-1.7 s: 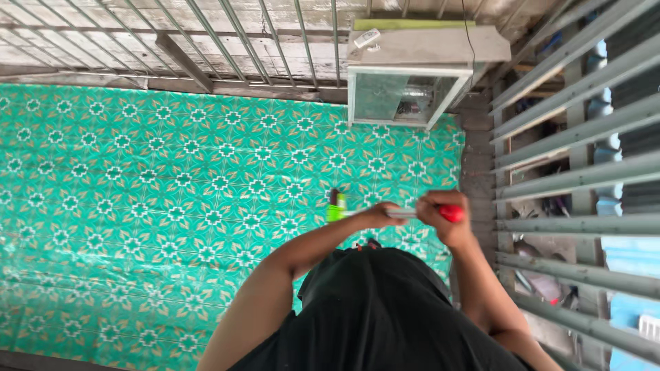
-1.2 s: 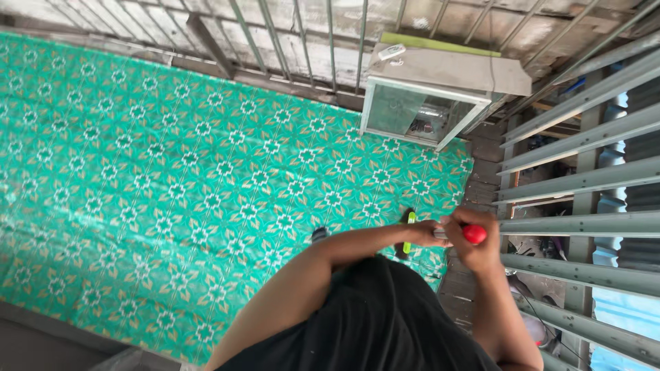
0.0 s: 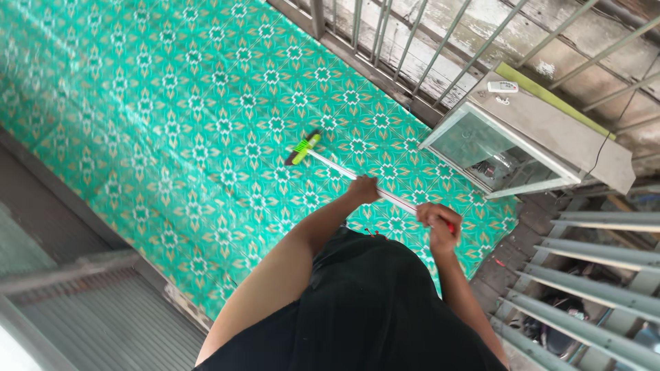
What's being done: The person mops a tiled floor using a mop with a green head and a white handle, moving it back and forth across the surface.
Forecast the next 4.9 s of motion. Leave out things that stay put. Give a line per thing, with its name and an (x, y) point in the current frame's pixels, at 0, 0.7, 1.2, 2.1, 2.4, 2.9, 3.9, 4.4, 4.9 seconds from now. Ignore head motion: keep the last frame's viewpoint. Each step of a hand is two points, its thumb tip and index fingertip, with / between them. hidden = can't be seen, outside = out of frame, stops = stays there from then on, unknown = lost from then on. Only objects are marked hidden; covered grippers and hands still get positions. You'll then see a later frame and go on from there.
green-headed broom with white handle: (379, 193) (529, 292) (561, 311) (411, 192) (456, 215) (593, 283) (555, 226) (505, 169) (450, 127)
left hand: (384, 194)/(374, 180) (524, 296)/(505, 289) (556, 312)/(533, 304) (406, 191)/(395, 177) (450, 218)/(436, 207) (584, 291)/(563, 280) (539, 226)/(529, 214) (504, 166)/(489, 166) (457, 132)/(449, 130)
right hand: (432, 219)/(429, 222) (634, 330)/(620, 336) outside (464, 210)/(462, 217) (524, 238)/(520, 245) outside outside (556, 203)/(564, 205) (449, 155)/(462, 152)

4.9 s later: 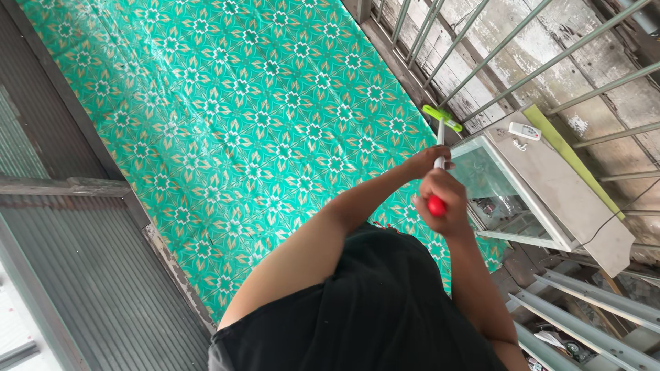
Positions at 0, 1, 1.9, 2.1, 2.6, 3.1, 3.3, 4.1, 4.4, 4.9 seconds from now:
green-headed broom with white handle: (439, 164) (437, 209) (448, 227) (492, 267) outside outside (494, 353) (290, 275) (318, 244) (404, 171)
left hand: (452, 167)/(446, 162) (440, 215)/(437, 206) (445, 234)/(448, 219) (485, 272)/(487, 258) outside/(551, 364) (531, 370)/(526, 353) (496, 339)/(491, 325) (299, 262)/(294, 262) (331, 232)/(324, 229) (416, 168)/(411, 165)
right hand: (417, 198)/(430, 199) (465, 266)/(479, 261) (501, 275)/(501, 279) (570, 326)/(560, 322) outside outside outside (319, 267)/(323, 273) (346, 231)/(350, 240) (421, 155)/(432, 169)

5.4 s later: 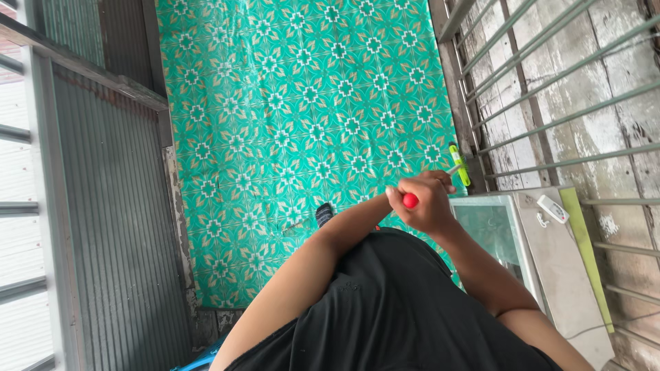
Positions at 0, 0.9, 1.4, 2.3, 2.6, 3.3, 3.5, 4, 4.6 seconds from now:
green-headed broom with white handle: (445, 175) (294, 174) (379, 145) (475, 113) (423, 103) (376, 108) (419, 84) (505, 38) (421, 33)
left hand: (391, 179)/(421, 179) (311, 180)/(304, 181) (391, 157)/(384, 155) (478, 140)/(475, 136) (429, 121)/(420, 125) (383, 123)/(378, 124) (424, 104)/(420, 103) (505, 65)/(506, 61) (420, 72)/(413, 74)
right hand: (389, 190)/(403, 196) (322, 158)/(327, 166) (412, 120)/(422, 132) (485, 95)/(500, 98) (480, 76)/(483, 80) (405, 80)/(410, 88) (451, 49)/(455, 59) (507, 12)/(514, 21) outside

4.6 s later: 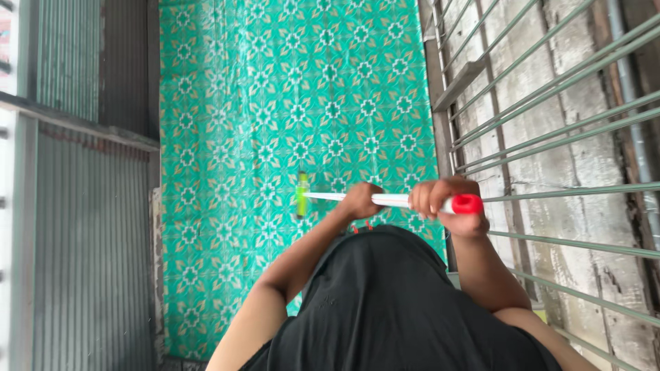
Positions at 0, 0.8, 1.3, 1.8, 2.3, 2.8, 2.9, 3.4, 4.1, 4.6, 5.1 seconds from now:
green-headed broom with white handle: (376, 199) (354, 182) (443, 150) (441, 140) (337, 137) (322, 140) (329, 138) (412, 109) (446, 114) (360, 91) (351, 99)
left hand: (387, 204)/(380, 202) (369, 191)/(361, 189) (452, 164)/(446, 160) (441, 169)/(440, 163) (347, 154)/(341, 157) (335, 151)/(326, 156) (342, 147)/(333, 153) (424, 128)/(415, 129) (447, 135)/(448, 131) (372, 113)/(364, 116) (363, 118)/(353, 121)
right hand: (467, 219)/(437, 211) (390, 168)/(394, 179) (461, 132)/(478, 146) (442, 150)/(514, 90) (371, 123)/(369, 120) (353, 123)/(354, 121) (356, 120)/(360, 120) (450, 71)/(445, 85) (441, 75)/(458, 79) (410, 50)/(415, 63) (379, 66)/(380, 75)

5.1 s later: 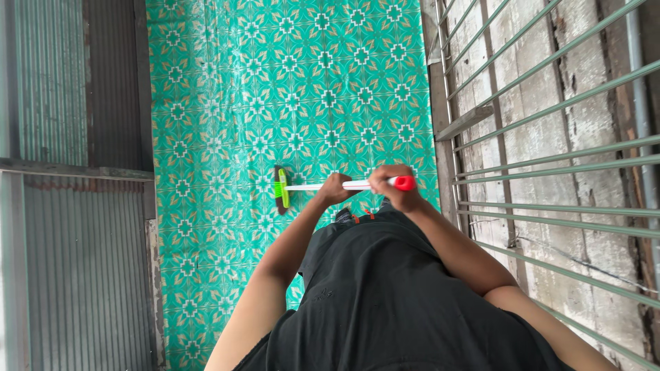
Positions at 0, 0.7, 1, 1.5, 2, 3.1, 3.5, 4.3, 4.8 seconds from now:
green-headed broom with white handle: (348, 185) (461, 150) (444, 157) (368, 129) (350, 133) (456, 67) (385, 68) (372, 66) (469, 21)
left hand: (361, 190)/(350, 189) (463, 163)/(465, 157) (457, 167)/(456, 161) (385, 148)/(370, 148) (367, 149)/(355, 147) (462, 96)/(458, 93) (401, 91)/(391, 96) (383, 85)/(374, 86) (456, 54)/(457, 46)
right hand: (377, 180)/(378, 188) (459, 137)/(467, 147) (425, 146)/(445, 151) (426, 109)/(428, 117) (381, 111)/(389, 120) (465, 30)/(479, 38) (426, 21)/(437, 24) (401, 31)/(407, 36) outside

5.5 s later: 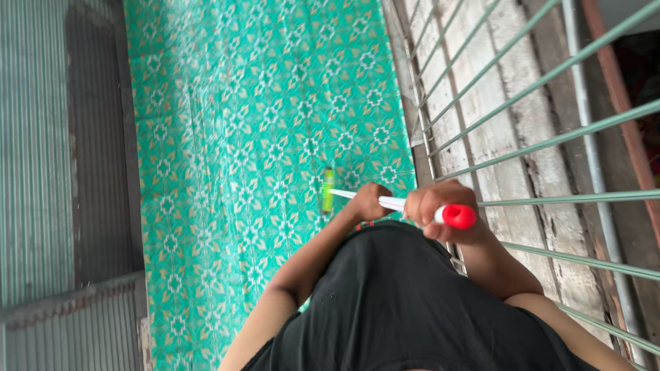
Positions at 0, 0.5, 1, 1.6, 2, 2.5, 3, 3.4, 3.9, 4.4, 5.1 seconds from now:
green-headed broom with white handle: (384, 202) (301, 204) (365, 169) (439, 127) (417, 124) (319, 131) (319, 124) (372, 86) (416, 66) (396, 62) (293, 72)
left hand: (394, 208)/(384, 207) (320, 208)/(308, 211) (382, 178)/(374, 176) (440, 142)/(442, 135) (424, 149)/(418, 143) (338, 144)/(324, 150) (337, 135)/(327, 140) (387, 109)/(382, 107) (426, 91)/(425, 89) (405, 84)/(402, 82) (314, 94)/(298, 103)
right hand: (429, 232)/(434, 224) (325, 196)/(335, 199) (390, 153)/(396, 162) (438, 107)/(450, 118) (420, 106)/(440, 111) (349, 107)/(357, 111) (341, 97)/(345, 103) (380, 49)/(389, 57) (403, 22)/(414, 33) (373, 19)/(387, 17) (319, 39)/(326, 45)

